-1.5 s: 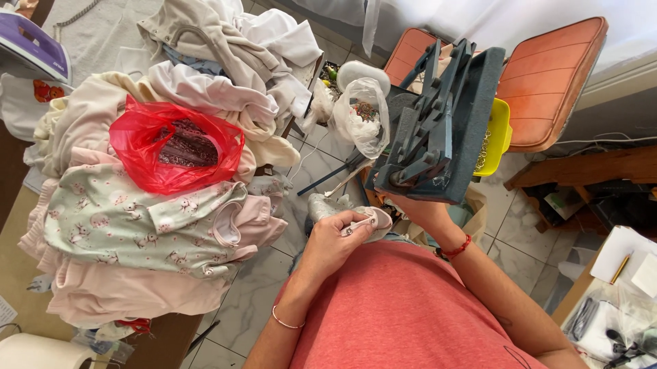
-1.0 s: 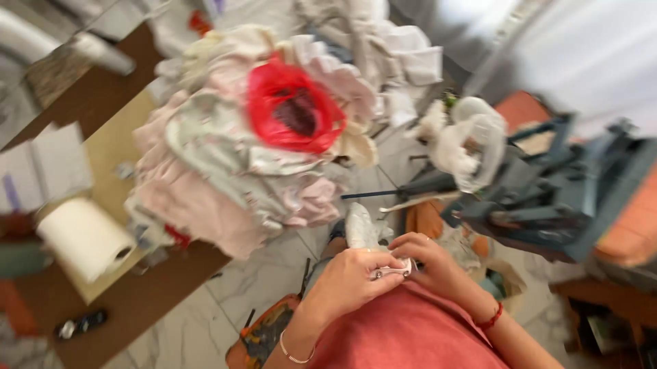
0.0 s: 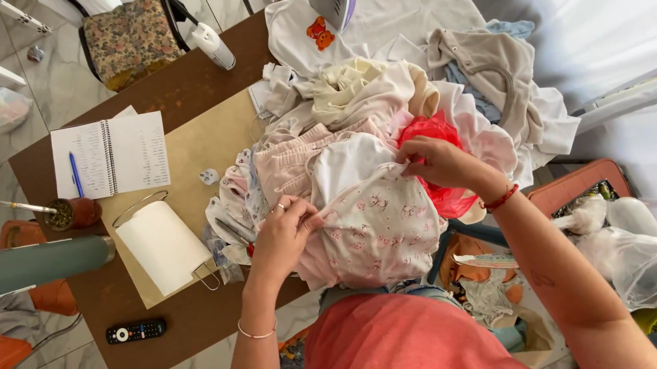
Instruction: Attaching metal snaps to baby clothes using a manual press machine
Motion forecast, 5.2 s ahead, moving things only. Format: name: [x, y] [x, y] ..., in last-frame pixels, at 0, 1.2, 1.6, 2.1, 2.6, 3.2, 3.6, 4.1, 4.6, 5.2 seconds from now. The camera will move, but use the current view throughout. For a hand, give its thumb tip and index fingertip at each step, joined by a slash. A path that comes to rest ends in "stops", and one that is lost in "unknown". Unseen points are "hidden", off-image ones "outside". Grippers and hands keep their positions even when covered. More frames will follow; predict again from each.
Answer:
pale green floral baby bodysuit: [378, 220] [369, 200] [365, 203] [369, 196] [372, 200] [370, 205] [367, 207] [367, 208] [369, 209] [443, 248]
left hand: [324, 217]/[314, 216] [307, 206]/[316, 199] [312, 204]/[302, 204] [318, 150]/[305, 153] [318, 198]/[318, 192] [326, 177]/[317, 173] [336, 157]/[334, 153] [333, 162]/[318, 159] [339, 159]/[327, 167] [436, 247]/[431, 240]
right hand: [403, 171]/[399, 157] [398, 162]/[396, 135] [397, 150]/[397, 133] [369, 128]/[370, 117] [403, 153]/[399, 144] [383, 155]/[389, 148] [357, 153]/[355, 144] [353, 152]/[354, 149] [345, 148]/[341, 134] [460, 253]/[456, 254]

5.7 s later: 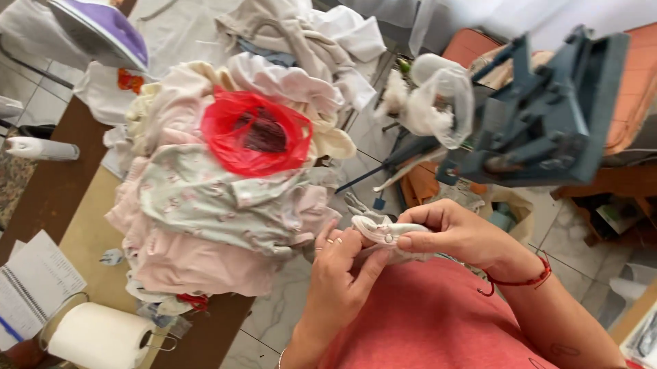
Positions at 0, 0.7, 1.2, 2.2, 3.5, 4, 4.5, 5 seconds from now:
pale green floral baby bodysuit: [382, 234] [455, 247] [440, 187] [423, 164] [469, 268] [506, 230] [512, 225] [509, 221]
left hand: [382, 253]/[377, 248] [459, 247]/[450, 246] [451, 181]/[450, 183] [448, 167]/[444, 171] [442, 247]/[436, 226] [519, 256]/[529, 251] [530, 255]/[538, 249] [526, 250]/[533, 245]
right hand: [399, 243]/[395, 250] [462, 234]/[460, 224] [457, 184]/[458, 177] [467, 190]/[474, 184] [489, 306]/[476, 297] [519, 278]/[525, 267] [525, 270]/[566, 280] [516, 267]/[546, 268]

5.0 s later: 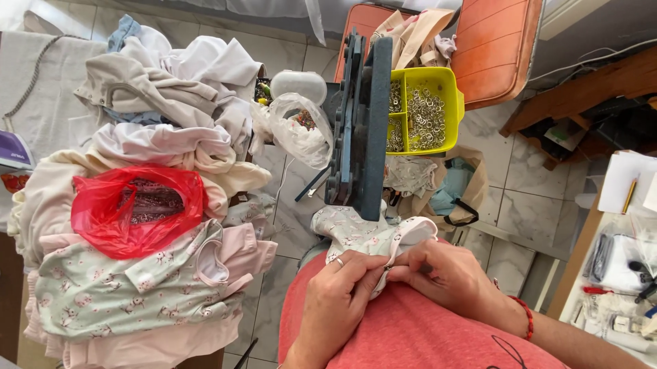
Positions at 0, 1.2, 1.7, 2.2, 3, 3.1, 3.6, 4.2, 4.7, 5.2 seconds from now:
pale green floral baby bodysuit: [372, 236] [349, 241] [344, 241] [340, 243] [332, 245] [330, 245] [323, 245] [320, 246] [322, 245] [323, 253]
left hand: [380, 269]/[387, 261] [384, 279]/[369, 268] [367, 267]/[367, 263] [367, 271]/[360, 268] [369, 273]/[362, 263] [366, 272]/[359, 264] [361, 270]/[352, 261] [357, 269]/[348, 261] [355, 269]/[345, 258] [342, 276]/[341, 275]
right hand: [395, 275]/[420, 269] [388, 144]/[379, 138] [346, 183]/[341, 167] [395, 145]/[394, 144] [415, 127]/[413, 126] [405, 130]/[406, 129] [359, 174]/[361, 171] [365, 210]/[355, 211] [364, 263]/[366, 258] [364, 267]/[358, 258]

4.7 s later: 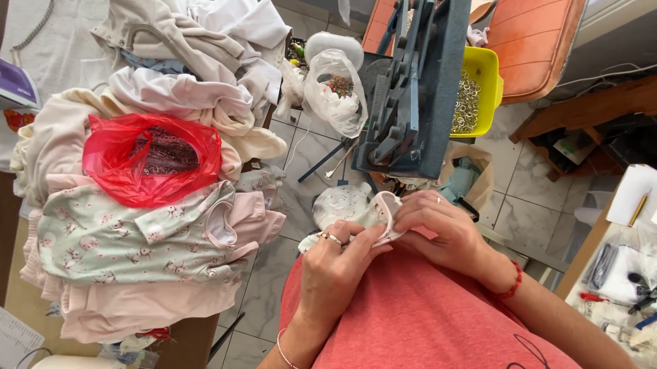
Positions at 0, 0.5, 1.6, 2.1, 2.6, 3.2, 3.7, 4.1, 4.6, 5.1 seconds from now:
pale green floral baby bodysuit: [354, 213] [356, 220] [364, 208] [359, 175] [329, 150] [314, 157] [319, 151] [345, 212] [338, 245] [352, 254]
left hand: [387, 240]/[380, 227] [374, 245]/[376, 243] [374, 220]/[371, 218] [355, 161]/[355, 163] [349, 159]/[349, 162] [349, 156]/[352, 160] [344, 184]/[337, 157] [345, 227]/[329, 219] [366, 265]/[358, 252] [374, 285]/[373, 264]
right hand: [395, 236]/[398, 230] [395, 239]/[391, 229] [381, 218]/[378, 218] [369, 165]/[372, 158] [383, 160]/[385, 151] [397, 165]/[392, 154] [379, 183]/[379, 172] [360, 229]/[360, 223] [378, 252]/[377, 250] [380, 263]/[374, 252]

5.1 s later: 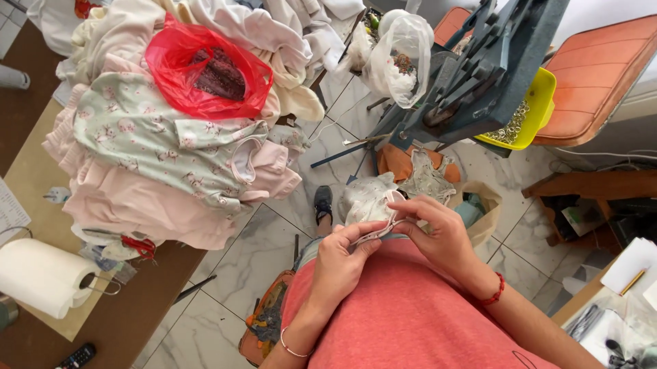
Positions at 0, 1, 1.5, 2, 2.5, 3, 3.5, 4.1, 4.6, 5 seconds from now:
pale green floral baby bodysuit: [370, 207] [346, 189] [349, 189] [356, 192] [339, 193] [331, 203] [167, 174] [179, 160] stops
whitish floral baby bodysuit: [428, 178] [428, 178] [428, 178] [428, 178] [428, 178] [428, 178] [428, 178] [428, 178] [435, 179] [478, 191]
left hand: [381, 241]/[386, 222] [297, 194]/[296, 187] [283, 175]/[282, 177] [287, 174]/[289, 173] [284, 167]/[286, 166] [268, 167]/[262, 161] [279, 141]/[287, 147] [403, 223]/[404, 221] [416, 177]/[407, 174] [449, 209]/[448, 210]
right hand: [392, 224]/[391, 211] [320, 184]/[316, 183] [301, 174]/[302, 175] [309, 179]/[309, 175] [296, 167]/[298, 168] [284, 156]/[276, 158] [337, 209]/[335, 196] [441, 258]/[438, 249] [434, 243]/[427, 240] [443, 263]/[443, 259]

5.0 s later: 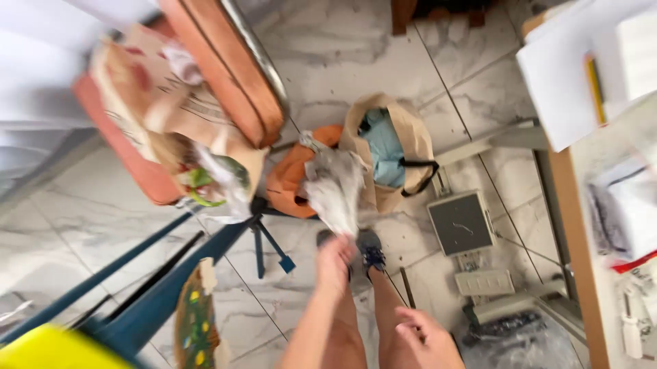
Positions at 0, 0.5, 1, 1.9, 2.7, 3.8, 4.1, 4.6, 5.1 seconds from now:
whitish floral baby bodysuit: [335, 193] outside outside outside outside outside outside outside outside
left hand: [343, 241]/[344, 238] outside outside outside outside outside outside outside outside
right hand: [402, 328]/[399, 312] outside/[414, 347] outside outside outside outside outside outside outside

